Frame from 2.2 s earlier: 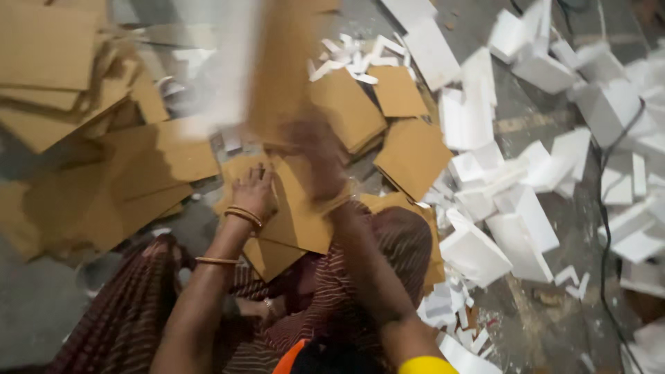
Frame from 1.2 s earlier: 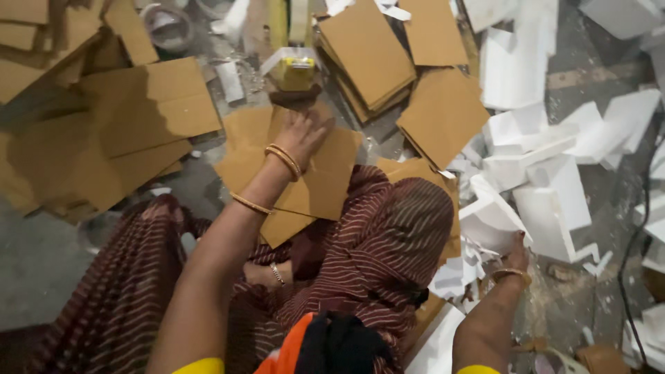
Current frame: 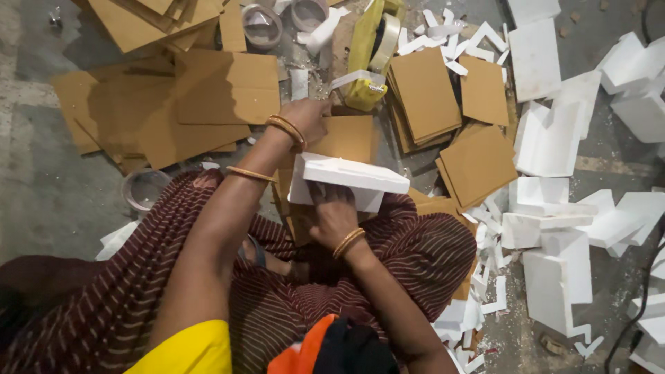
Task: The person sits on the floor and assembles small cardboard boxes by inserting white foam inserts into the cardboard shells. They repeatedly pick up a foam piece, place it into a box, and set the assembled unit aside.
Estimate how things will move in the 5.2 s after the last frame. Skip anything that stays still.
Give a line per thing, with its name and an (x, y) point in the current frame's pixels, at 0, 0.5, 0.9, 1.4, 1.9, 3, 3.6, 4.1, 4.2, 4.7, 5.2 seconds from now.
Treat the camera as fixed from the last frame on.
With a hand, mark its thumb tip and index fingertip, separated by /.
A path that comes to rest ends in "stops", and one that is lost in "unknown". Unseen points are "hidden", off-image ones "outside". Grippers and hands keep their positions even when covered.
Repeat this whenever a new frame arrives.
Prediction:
white L-shaped foam piece: (348, 180) (353, 180) (355, 174) (346, 169) (338, 160) (341, 160) (338, 161) (340, 163) (339, 162) (340, 160) (345, 164)
larger creased cardboard sheet: (343, 142) (346, 143) (345, 133) (332, 129) (336, 126) (343, 127) (342, 129) (338, 131) (339, 131) (337, 128) hidden
left hand: (322, 127)/(324, 117) (351, 170)/(320, 148) (340, 172)/(329, 149) (346, 160)/(341, 148) (327, 146)/(313, 125) (319, 128)/(306, 98) (318, 130)/(307, 104) (318, 132)/(312, 106) (319, 131)/(311, 106) (317, 127)/(308, 110) (325, 129)/(317, 121)
right hand: (304, 221)/(310, 175) (305, 205)/(300, 172) (308, 213)/(303, 172) (369, 172)/(388, 147) (369, 162)/(381, 145) (406, 147)/(390, 127) (393, 148)/(378, 142) (391, 151)/(384, 146) (391, 150)/(386, 144) (392, 151)/(391, 143) (380, 161)/(385, 146)

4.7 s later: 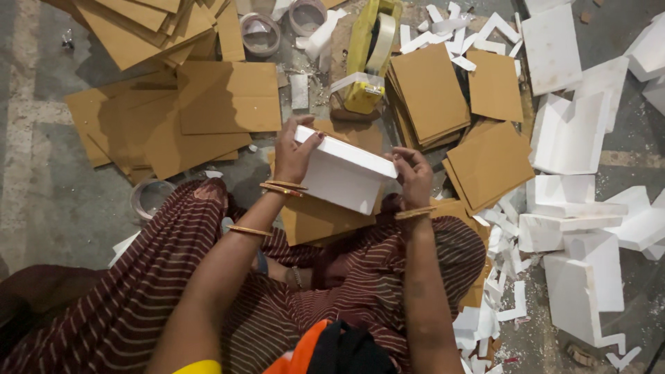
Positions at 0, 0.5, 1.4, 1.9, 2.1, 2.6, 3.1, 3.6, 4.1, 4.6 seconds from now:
white L-shaped foam piece: (343, 167) (348, 171) (355, 157) (358, 157) (358, 157) (358, 158) (357, 155) (333, 134) (359, 142) (354, 142)
small creased cardboard sheet: (489, 163) (489, 163) (489, 163) (509, 164) (556, 177) (485, 160) (482, 155) (346, 179) (340, 176) (342, 174)
left hand: (320, 135)/(311, 119) (328, 137)/(320, 129) (353, 155)/(349, 124) (352, 154)/(348, 124) (353, 153)/(349, 123) (352, 153)/(348, 125) (342, 146)/(347, 126) (342, 146)/(344, 126) (343, 152)/(339, 134) (330, 146)/(337, 133)
right hand: (396, 157)/(396, 148) (385, 167)/(389, 151) (459, 130)/(508, 132) (510, 166)/(517, 158) (562, 185)/(579, 172) (482, 187)/(487, 171) (491, 178)/(491, 163) (360, 203)/(351, 179) (338, 207)/(346, 176) (342, 202)/(343, 170)

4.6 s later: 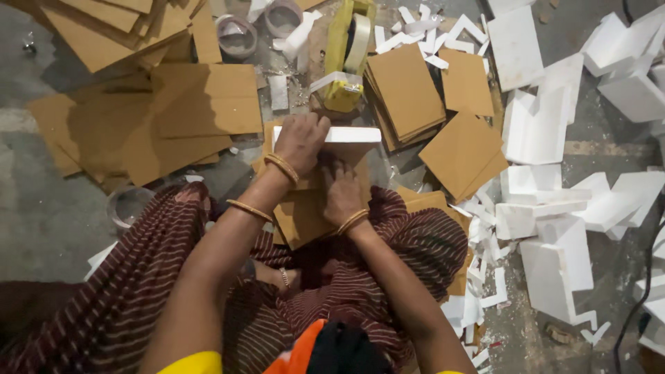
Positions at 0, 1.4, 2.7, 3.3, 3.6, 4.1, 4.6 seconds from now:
white L-shaped foam piece: (338, 136) (333, 133) (317, 124) (313, 124) (315, 126) (320, 128) (322, 126)
small creased cardboard sheet: (327, 167) (323, 166) (312, 156) (315, 159) (317, 159) (314, 163) (320, 162)
left hand: (314, 140)/(321, 127) (285, 140)/(291, 111) (309, 135)/(312, 108) (304, 128)/(305, 119) (305, 129)/(308, 116) (310, 128)/(314, 103) (311, 127)/(316, 109)
right hand: (327, 196)/(327, 164) (352, 160)/(370, 130) (334, 145)/(355, 123) (389, 103)/(388, 97) (371, 86)/(369, 89) (349, 150)/(350, 154) (372, 140)/(372, 127)

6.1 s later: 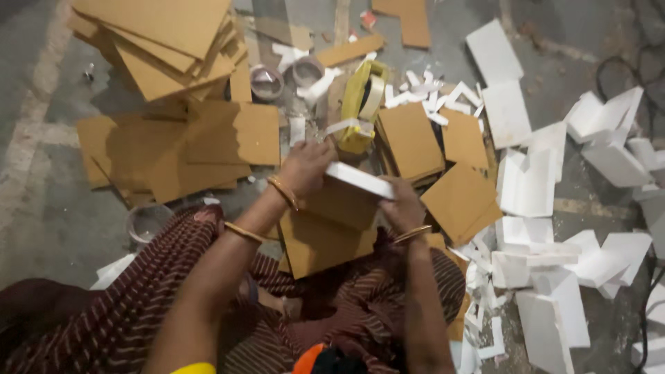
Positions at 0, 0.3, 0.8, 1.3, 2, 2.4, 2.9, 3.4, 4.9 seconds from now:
white L-shaped foam piece: (350, 177) (355, 188) (349, 184) (373, 184) (369, 181) (367, 183) (360, 192) (362, 200) (414, 153)
small creased cardboard sheet: (341, 204) (349, 214) (349, 213) (364, 212) (356, 209) (356, 211) (358, 221) (358, 229) (413, 192)
left hand: (320, 170)/(331, 158) (321, 186)/(331, 171) (321, 185)/(333, 167) (341, 188)/(347, 170) (339, 186)/(344, 171) (335, 183)/(345, 166) (331, 193)/(338, 173) (350, 206)/(359, 181) (385, 185)/(385, 153)
right hand: (378, 203)/(379, 179) (398, 207)/(398, 179) (372, 134)/(371, 136) (348, 200)/(346, 197) (372, 182)/(373, 181) (358, 161)/(357, 165) (357, 177)/(358, 180) (358, 184)/(356, 184) (418, 199)/(422, 187)

